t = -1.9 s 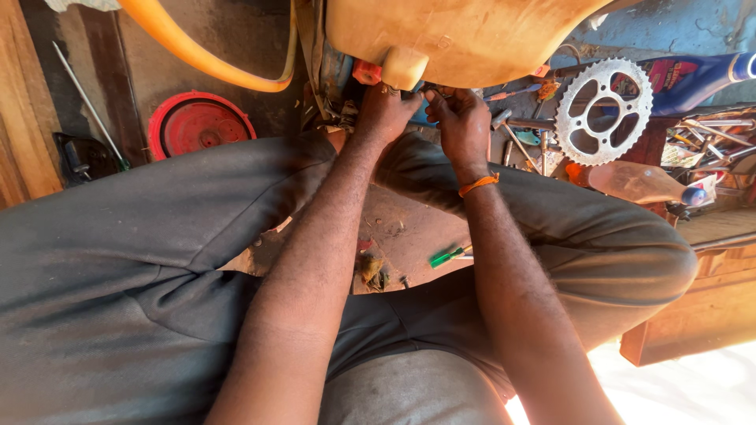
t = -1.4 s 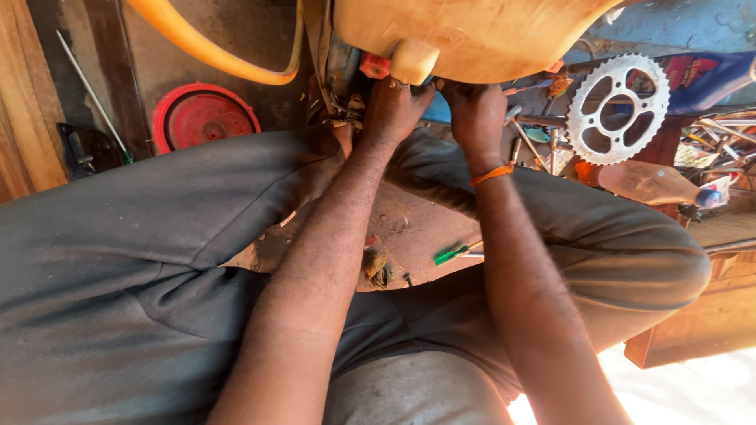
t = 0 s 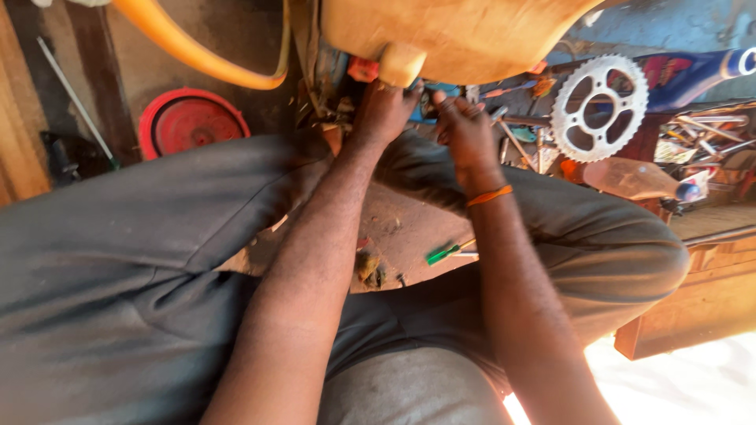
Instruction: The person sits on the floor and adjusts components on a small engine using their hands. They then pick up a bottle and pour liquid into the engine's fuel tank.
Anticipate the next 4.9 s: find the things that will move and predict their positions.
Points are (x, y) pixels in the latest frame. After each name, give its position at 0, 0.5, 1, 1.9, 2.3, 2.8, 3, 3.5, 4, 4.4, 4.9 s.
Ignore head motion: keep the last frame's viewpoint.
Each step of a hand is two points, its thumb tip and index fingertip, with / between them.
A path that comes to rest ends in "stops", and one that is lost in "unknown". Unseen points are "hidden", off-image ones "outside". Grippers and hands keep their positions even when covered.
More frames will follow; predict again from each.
small black tape roll: (430, 104) hidden hidden (431, 111) hidden hidden hidden hidden (447, 105) stops
left hand: (426, 81)/(418, 65) (428, 89)/(415, 65) (430, 86)/(417, 67) (430, 84)/(423, 76) (434, 86)/(427, 70) (432, 86)/(421, 68) (431, 85)/(418, 70) (440, 78)/(432, 68) (433, 89)/(426, 88) (433, 89)/(428, 85) (438, 80)/(426, 67)
right hand: (441, 95)/(436, 111) (462, 86)/(458, 92) (433, 94)/(435, 94) (439, 96)/(437, 108) (447, 78)/(451, 80) (450, 98)/(461, 87) (448, 96)/(457, 88) (447, 95)/(446, 86) (430, 105)/(444, 107) (454, 82)/(450, 88) (444, 111)/(442, 104)

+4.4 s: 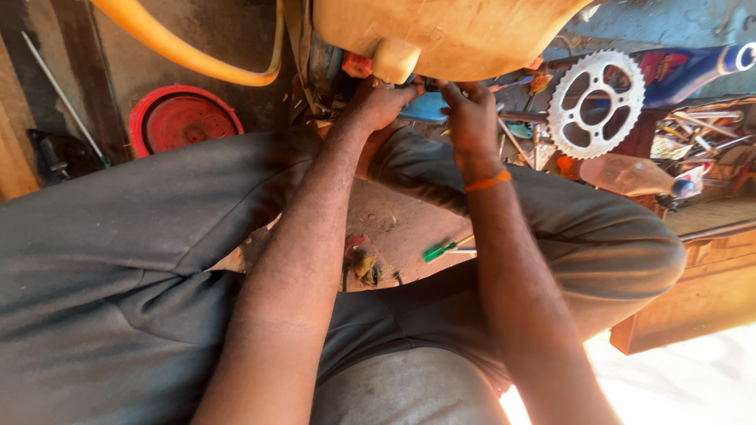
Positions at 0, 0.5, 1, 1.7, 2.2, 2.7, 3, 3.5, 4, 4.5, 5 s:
small black tape roll: (441, 100) (441, 98) (440, 96) (422, 107) (443, 121) (437, 116) (434, 113) (442, 119) hidden hidden hidden
left hand: (428, 85)/(422, 81) (432, 76)/(420, 62) (426, 87)/(419, 82) (436, 79)/(432, 70) (414, 87)/(398, 75) (417, 108)/(431, 95) (418, 104)/(427, 98) (426, 103)/(427, 106) (429, 101)/(434, 94) (417, 108)/(425, 101) (410, 111)/(411, 103)
right hand: (448, 78)/(445, 84) (439, 108)/(437, 101) (459, 90)/(451, 91) (438, 99)/(437, 93) (441, 103)/(444, 108) (439, 105)/(435, 101) (441, 108)/(432, 105) (443, 114)/(443, 106) (463, 194)/(450, 172) (492, 130)/(490, 123) (439, 103)/(440, 99)

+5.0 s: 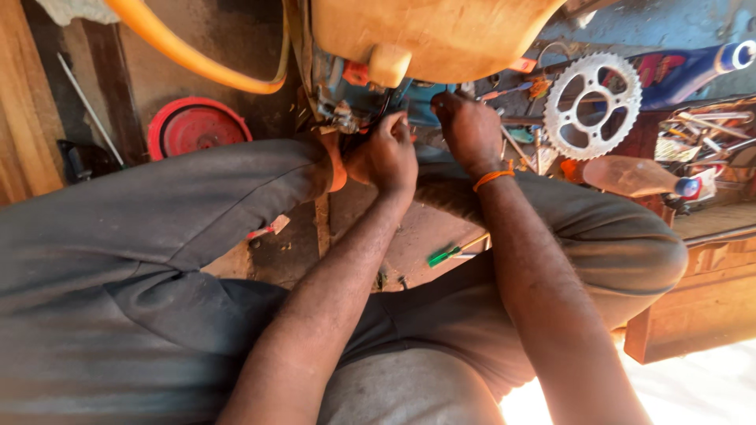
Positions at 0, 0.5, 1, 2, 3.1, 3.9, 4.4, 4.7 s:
yellow-tank sprayer with small engine: (423, 38) (423, 38) (423, 38) (423, 38) (422, 60) outside outside outside
left hand: (407, 116)/(408, 109) (413, 81)/(421, 79) (403, 90)/(422, 81) (403, 119)/(383, 99) outside/(346, 16) outside (362, 46)/(360, 47) (363, 43)/(355, 50)
right hand: (433, 107)/(434, 104) (435, 102)/(440, 103) (438, 99)/(442, 102) (424, 85)/(423, 84) (627, 222)/(632, 166) (750, 215)/(748, 197) (735, 222)/(753, 207) (724, 218)/(749, 210)

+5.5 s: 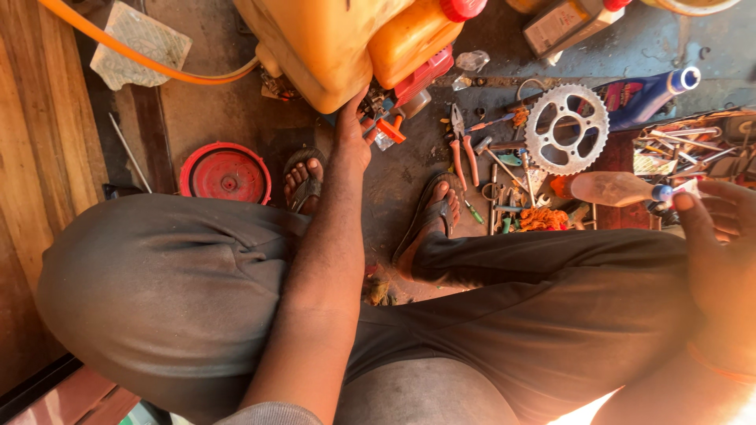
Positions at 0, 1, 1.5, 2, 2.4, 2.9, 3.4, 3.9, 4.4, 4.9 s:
clear plastic fuel bottle: (605, 189) (605, 189) (605, 189) (605, 189) (605, 189) (605, 189) (666, 182) (737, 288) (679, 200) (635, 132)
red tethered fuel cap: (464, 6) (467, 0) outside (534, 12) (578, 22) (485, 76) stops
blue bottle cap: (661, 192) (661, 192) (661, 192) (661, 192) (661, 192) (661, 192) (752, 186) hidden hidden hidden
left hand: (361, 88)/(357, 96) (528, 328)/(490, 282) (329, 140)/(245, 50) (416, 199)/(366, 131) (420, 213)/(370, 127) (364, 179)/(376, 149) (473, 179)/(445, 112) outside/(725, 86) (714, 95)/(683, 69) unknown

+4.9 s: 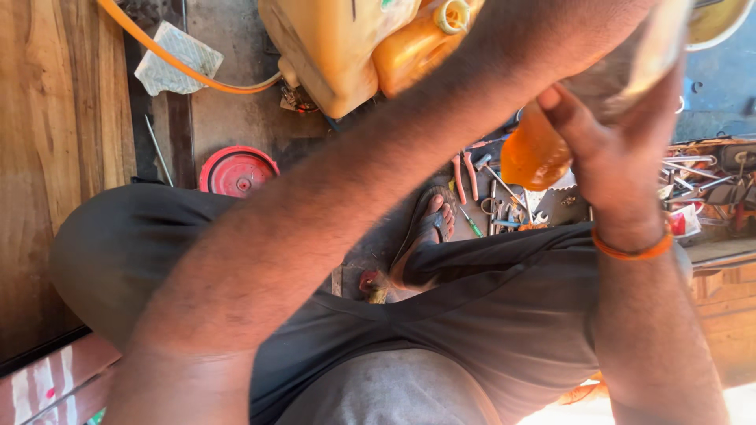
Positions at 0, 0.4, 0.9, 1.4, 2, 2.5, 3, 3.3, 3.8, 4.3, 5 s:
clear plastic fuel bottle: (591, 100) (565, 124) (564, 93) (542, 103) (512, 109) (525, 107) (544, 107) (553, 106) (561, 108) (573, 101) hidden
red tethered fuel cap: (476, 82) (475, 82) (475, 83) (473, 76) (427, 75) (431, 74) (432, 74) (433, 73) (421, 66) stops
right hand: (543, 99)/(625, 13) (522, 108)/(597, 17) (514, 112)/(579, 65) (506, 117)/(576, 53) (488, 127)/(529, 51) (505, 122)/(538, 42) (512, 122)/(544, 35) (519, 122)/(546, 32) (522, 120)/(530, 25) (525, 117)/(533, 20) unknown

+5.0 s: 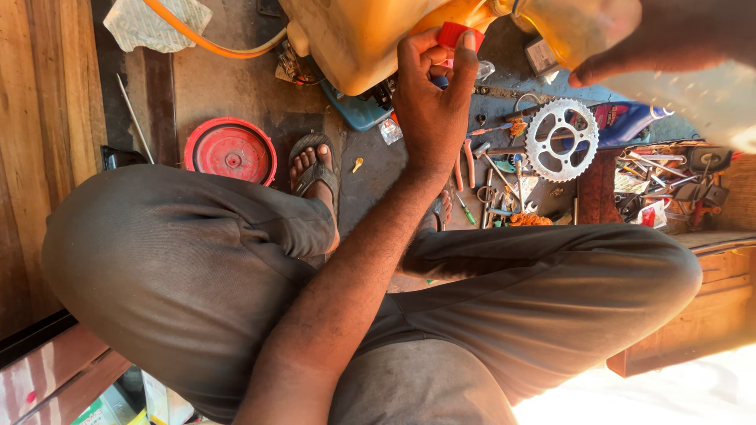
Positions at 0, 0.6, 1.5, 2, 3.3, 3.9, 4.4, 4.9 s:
clear plastic fuel bottle: hidden hidden (505, 187) (538, 168) (506, 206) (530, 205) outside (575, 214)
red tethered fuel cap: (459, 38) (454, 45) (495, 60) stops
blue bottle cap: hidden hidden (437, 134) (434, 150) (433, 181) (455, 169) (543, 179) (580, 183)
left hand: (471, 45)/(448, 37) (462, 52)/(433, 48) (431, 143)/(449, 115) (437, 145)/(434, 149) (439, 181)/(419, 188) (469, 187)/(453, 178) (491, 236)/(488, 117) (391, 211)/(362, 134)

